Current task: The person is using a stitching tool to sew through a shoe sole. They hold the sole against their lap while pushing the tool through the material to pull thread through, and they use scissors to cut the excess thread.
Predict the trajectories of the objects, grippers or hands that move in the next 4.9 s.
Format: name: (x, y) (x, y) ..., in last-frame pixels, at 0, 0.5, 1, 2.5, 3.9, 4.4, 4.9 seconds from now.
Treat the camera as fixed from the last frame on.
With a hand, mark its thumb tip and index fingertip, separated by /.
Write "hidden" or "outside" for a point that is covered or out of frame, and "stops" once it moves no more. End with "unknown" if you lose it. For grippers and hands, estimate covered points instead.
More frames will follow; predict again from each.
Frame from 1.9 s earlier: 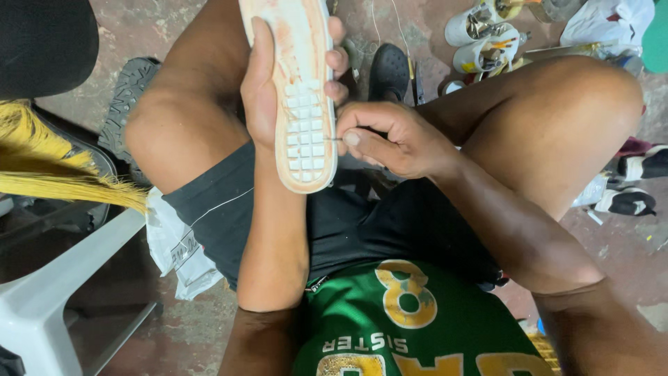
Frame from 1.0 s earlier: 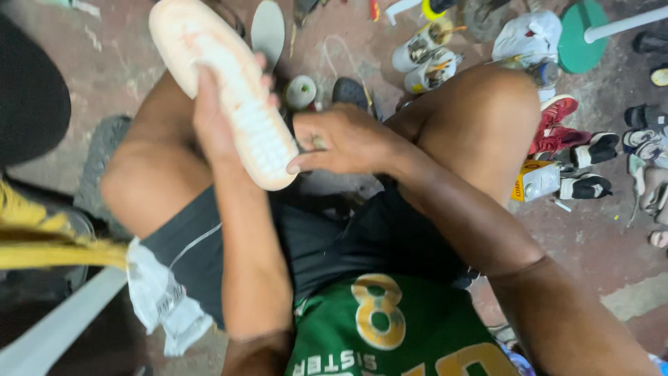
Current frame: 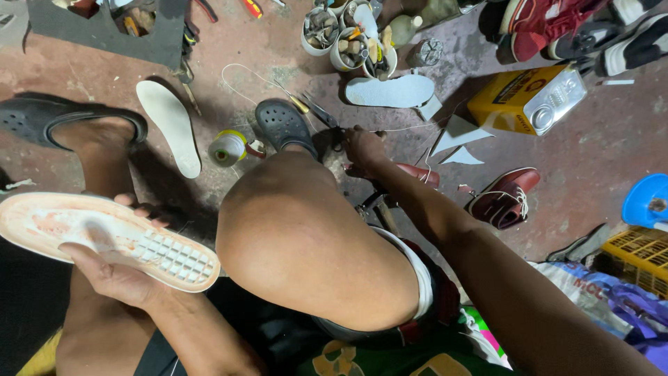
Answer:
white rubber shoe sole: (104, 236) (98, 234) (12, 264) (109, 186) (92, 193) stops
black-handled metal scissors: (326, 120) (319, 118) (304, 107) (310, 252) (318, 255) (327, 279) (324, 276)
left hand: (57, 253)/(84, 203) (42, 260)/(85, 197) outside/(51, 202) outside/(125, 136) outside/(120, 152) outside/(108, 150) outside/(118, 154)
right hand: (343, 142)/(347, 136) (335, 145)/(340, 131) (328, 135)/(329, 139) (386, 265)/(378, 269) (401, 270)/(382, 265) (411, 281)/(388, 290) (409, 276)/(395, 286)

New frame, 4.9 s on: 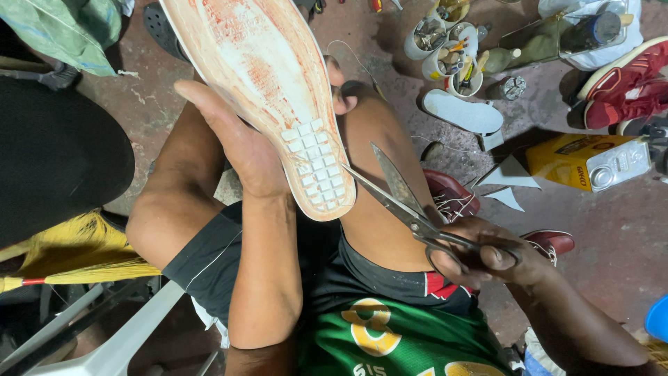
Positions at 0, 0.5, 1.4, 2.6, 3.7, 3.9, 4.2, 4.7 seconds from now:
white rubber shoe sole: (273, 84) (273, 83) (266, 90) (229, 145) (268, 79) (268, 78) (260, 77) (256, 80)
stitching awl: hidden hidden hidden hidden (456, 153) (411, 191) (383, 183) (383, 180)
black-handled metal scissors: (423, 225) (405, 220) (404, 211) (406, 97) (388, 92) stops
left hand: (163, 91)/(305, 56) (165, 86)/(303, 52) (175, 101)/(285, 56) (173, 154)/(238, 116) (148, 111)/(291, 50) (180, 118)/(296, 54) (172, 115)/(291, 55) (160, 124)/(291, 61)
right hand: (498, 257)/(462, 275) (452, 263)/(427, 258) (428, 274)/(425, 263) (410, 111)/(410, 105) (440, 153)/(430, 142) (402, 194)/(390, 173) (377, 188)/(362, 166) (377, 186)/(360, 162)

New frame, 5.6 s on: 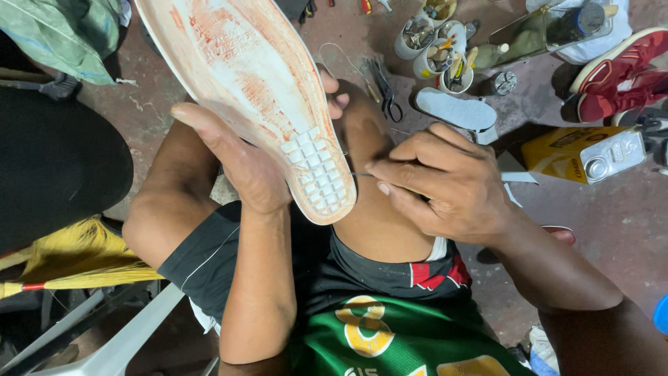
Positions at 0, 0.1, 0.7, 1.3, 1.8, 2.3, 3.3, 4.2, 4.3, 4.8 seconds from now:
white rubber shoe sole: (256, 86) (255, 86) (254, 86) (255, 83) (249, 87) (245, 90) (231, 95) (234, 93) (239, 96) (243, 90)
stitching awl: (395, 184) (383, 176) (364, 171) (382, 151) (354, 160) (389, 180) (382, 170) (373, 163) (371, 166) (368, 171)
left hand: (158, 120)/(293, 68) (160, 118)/(294, 66) (156, 127)/(292, 70) (155, 127)/(293, 69) (153, 137)/(292, 72) (146, 126)/(276, 65) (142, 126)/(264, 62) (179, 109)/(263, 65) (216, 93)/(269, 67) (226, 75)/(267, 54)
right hand: (387, 186)/(378, 166) (389, 184)/(375, 161) (389, 192)/(363, 166) (368, 162)/(354, 148) (382, 186)/(357, 164) (380, 180)/(362, 167) (366, 179)/(357, 168) (357, 175)/(357, 166) (353, 180)/(354, 174) (332, 198)/(372, 172)

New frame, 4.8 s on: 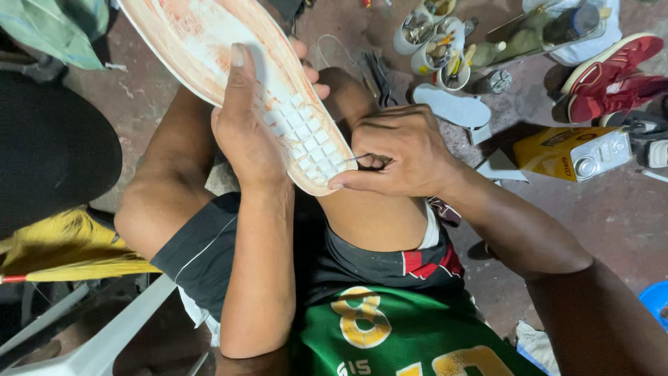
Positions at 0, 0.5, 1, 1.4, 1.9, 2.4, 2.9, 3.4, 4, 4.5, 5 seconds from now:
white rubber shoe sole: (248, 68) (233, 68) (262, 73) (216, 104) (221, 61) (225, 58) (246, 61) (246, 63) (250, 66) (255, 65) (254, 62)
stitching awl: (371, 158) (362, 148) (364, 154) (434, 151) (383, 164) (379, 164) (375, 164) (433, 170) (361, 156) (362, 146) (379, 155)
white stitching thread: (206, 247) (206, 247) (206, 247) (338, 119) (364, 134) (387, 149) (365, 168) (375, 161) (366, 171) (366, 166) (359, 166)
left hand: (233, 51)/(274, 33) (211, 49)/(266, 33) (223, 45)/(271, 24) (177, 97)/(211, 59) (147, 56)/(249, 30) (158, 50)/(256, 31) (182, 61)/(273, 32) (187, 62)/(276, 34) (194, 67)/(280, 36) (196, 64)/(283, 32) (209, 48)/(280, 32)
right hand: (333, 184)/(375, 159) (332, 176)/(360, 150) (327, 172)/(373, 155) (459, 161)/(423, 131) (351, 188)/(348, 127) (488, 102)/(481, 94) (381, 167)/(371, 156) (413, 161)/(408, 146) (385, 180)/(366, 153) (385, 176)/(366, 154) (363, 159)/(353, 145)

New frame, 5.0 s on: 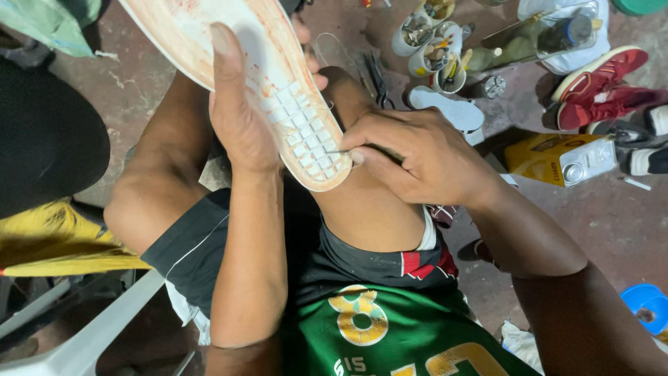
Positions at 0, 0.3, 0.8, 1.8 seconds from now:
white rubber shoe sole: (256, 54) (253, 59) (249, 57) (238, 58)
stitching awl: (378, 151) (369, 164) (361, 148) (415, 200)
white stitching thread: (353, 165) (356, 166) (357, 165) (360, 135)
left hand: (211, 36)/(281, 26) (210, 45)/(281, 29) (209, 48)/(277, 30) (216, 31)/(247, 16)
right hand: (362, 155)/(352, 141) (390, 171)/(368, 154) (377, 174)/(360, 149) (371, 224)/(401, 200)

